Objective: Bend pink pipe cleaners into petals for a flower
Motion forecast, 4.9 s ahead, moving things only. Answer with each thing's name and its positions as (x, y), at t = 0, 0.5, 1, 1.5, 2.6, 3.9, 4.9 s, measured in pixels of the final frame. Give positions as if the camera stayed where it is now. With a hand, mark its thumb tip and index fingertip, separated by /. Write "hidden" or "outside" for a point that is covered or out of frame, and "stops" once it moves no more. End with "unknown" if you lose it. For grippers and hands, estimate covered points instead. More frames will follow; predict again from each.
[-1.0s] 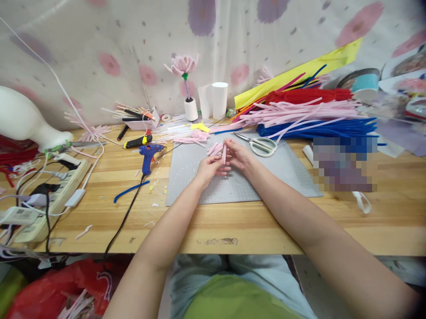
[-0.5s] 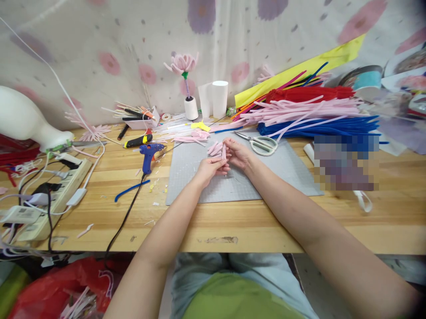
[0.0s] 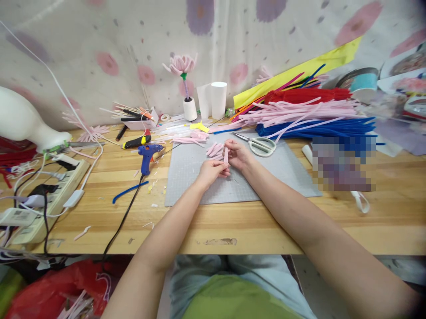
pink pipe cleaner: hidden hidden hidden (196, 138) (214, 152) (221, 154) (225, 159)
left hand: (231, 163)/(230, 166) (211, 153)/(208, 162) (191, 141)/(194, 140) (192, 138)/(195, 137) (215, 156)/(218, 158) (223, 163)/(223, 164) (231, 167)/(227, 167)
right hand: (223, 144)/(230, 146) (229, 139)/(231, 142) (231, 144)/(230, 143) (231, 143)/(230, 142) (215, 153)/(219, 156) (222, 145)/(214, 149) (221, 148)/(227, 150)

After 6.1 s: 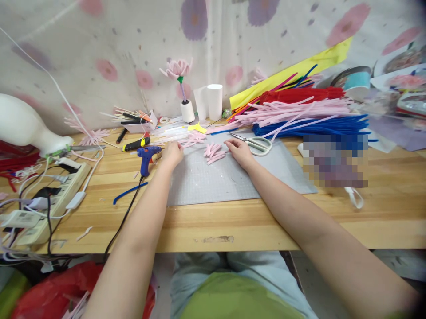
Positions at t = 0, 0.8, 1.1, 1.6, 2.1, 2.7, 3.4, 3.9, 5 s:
pink pipe cleaner: (188, 144) (219, 149) (220, 149) (217, 161) (216, 156) (215, 156) (215, 156) (218, 160) (220, 159)
left hand: (181, 148)/(181, 149) (213, 158)/(212, 160) (210, 156)/(210, 159) (207, 157)/(212, 154) (218, 159)/(220, 160) (220, 162)/(221, 163) (222, 163)/(221, 164) (225, 168)/(224, 168) (224, 166)/(222, 167)
right hand: (226, 143)/(224, 144) (220, 146)/(217, 142) (213, 146)/(215, 154) (212, 163)/(221, 167) (215, 145)/(220, 150) (213, 147)/(219, 151) (211, 147)/(217, 151) (216, 147)/(214, 156) (216, 146)/(218, 151)

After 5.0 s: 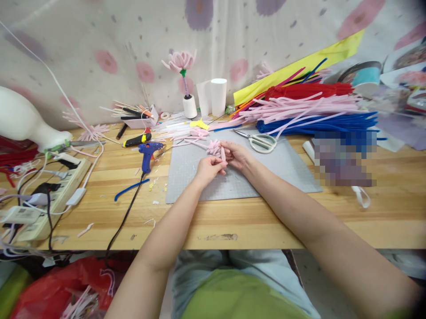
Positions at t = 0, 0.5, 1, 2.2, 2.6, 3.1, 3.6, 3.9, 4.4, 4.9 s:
pink pipe cleaner: hidden hidden hidden (195, 141) (190, 139) (217, 146) (220, 152) (219, 151) (217, 151) (222, 154)
left hand: (227, 163)/(225, 165) (227, 162)/(223, 163) (224, 164)/(222, 164) (195, 148)/(199, 140) (184, 130)/(186, 129) (209, 151)/(213, 146) (221, 154)/(222, 157) (222, 156)/(223, 157) (221, 157)/(222, 158) (223, 163)/(227, 165)
right hand: (219, 143)/(221, 148) (220, 138)/(218, 144) (218, 147)/(221, 147) (231, 142)/(232, 139) (233, 140)/(231, 135) (225, 140)/(226, 144) (218, 141)/(221, 146) (217, 141)/(220, 146) (217, 142)/(221, 146) (225, 143)/(215, 148)

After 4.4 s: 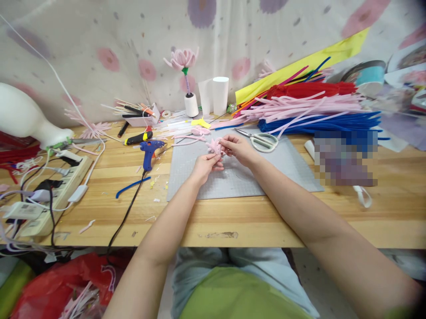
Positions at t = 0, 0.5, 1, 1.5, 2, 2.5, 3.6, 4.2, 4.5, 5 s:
pink pipe cleaner: (218, 150) (224, 152) (223, 153) (226, 157) (222, 151) (216, 149) hidden hidden hidden hidden
pink pipe cleaner: hidden hidden hidden hidden hidden hidden (176, 123) (216, 148) (212, 145) (216, 151)
left hand: (222, 155)/(223, 156) (225, 162)/(228, 164) (226, 161)/(228, 163) (232, 164)/(231, 167) (228, 160)/(228, 162) (217, 142)/(213, 155) (175, 129)/(174, 128) (211, 153)/(213, 152) (207, 150)/(211, 152) (218, 153)/(221, 156)
right hand: (219, 140)/(222, 145) (226, 141)/(216, 147) (223, 143)/(217, 147) (222, 144)/(224, 149) (222, 139)/(218, 144) (228, 136)/(228, 140) (215, 156)/(209, 147) (220, 143)/(220, 144) (218, 142)/(221, 147) (216, 146)/(220, 149)

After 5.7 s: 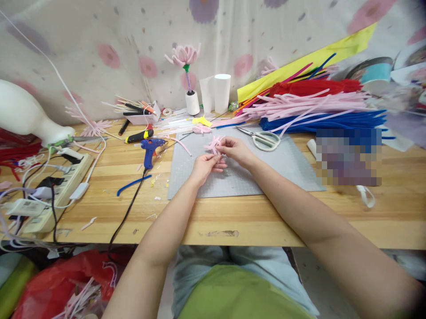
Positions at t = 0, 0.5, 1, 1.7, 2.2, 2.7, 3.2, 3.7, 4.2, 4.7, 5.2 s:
pink pipe cleaner: (216, 149) (222, 149) (224, 152) (226, 153) (222, 152) (221, 148) (219, 148) (219, 147) (218, 145) hidden hidden
left hand: (222, 154)/(223, 158) (222, 152)/(224, 156) (228, 156)/(228, 157) (231, 157)/(229, 160) (224, 156)/(225, 158) (222, 155)/(224, 157) (225, 156)/(223, 159) (222, 154)/(222, 156) (220, 149)/(221, 153) (195, 141)/(198, 146) (188, 145)/(192, 143)
right hand: (215, 147)/(221, 149) (223, 140)/(218, 144) (223, 141)/(225, 146) (223, 142)/(231, 145) (222, 138)/(226, 143) (221, 153)/(222, 144) (218, 146)/(217, 143) (221, 138)/(224, 142) (229, 131)/(228, 136) (231, 132)/(231, 139) (233, 134)/(232, 139)

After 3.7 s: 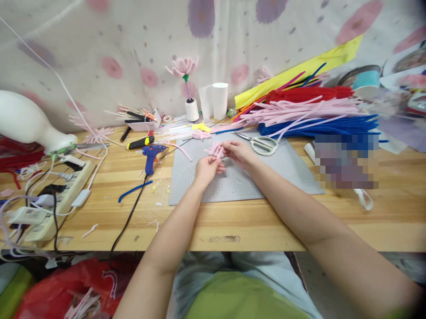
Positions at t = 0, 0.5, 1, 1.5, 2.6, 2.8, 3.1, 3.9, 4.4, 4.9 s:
pink pipe cleaner: (181, 149) (181, 149) (182, 148) (178, 148) (212, 149) (214, 150) (215, 152) (220, 159) (222, 158) (221, 154)
left hand: (222, 159)/(222, 161) (220, 154)/(221, 158) (195, 147)/(198, 151) (189, 151)/(192, 149) (208, 150)/(211, 154) (216, 156)/(217, 157) (219, 160)/(220, 158) (225, 169)/(223, 169) (226, 167)/(225, 162) (225, 163)/(217, 157)
right hand: (221, 143)/(224, 147) (228, 137)/(227, 142) (230, 138)/(231, 144) (232, 140)/(231, 144) (215, 157)/(220, 159) (216, 158)/(221, 159) (216, 159)/(220, 159) (222, 151)/(219, 157) (222, 147)/(221, 152) (224, 145)/(223, 149)

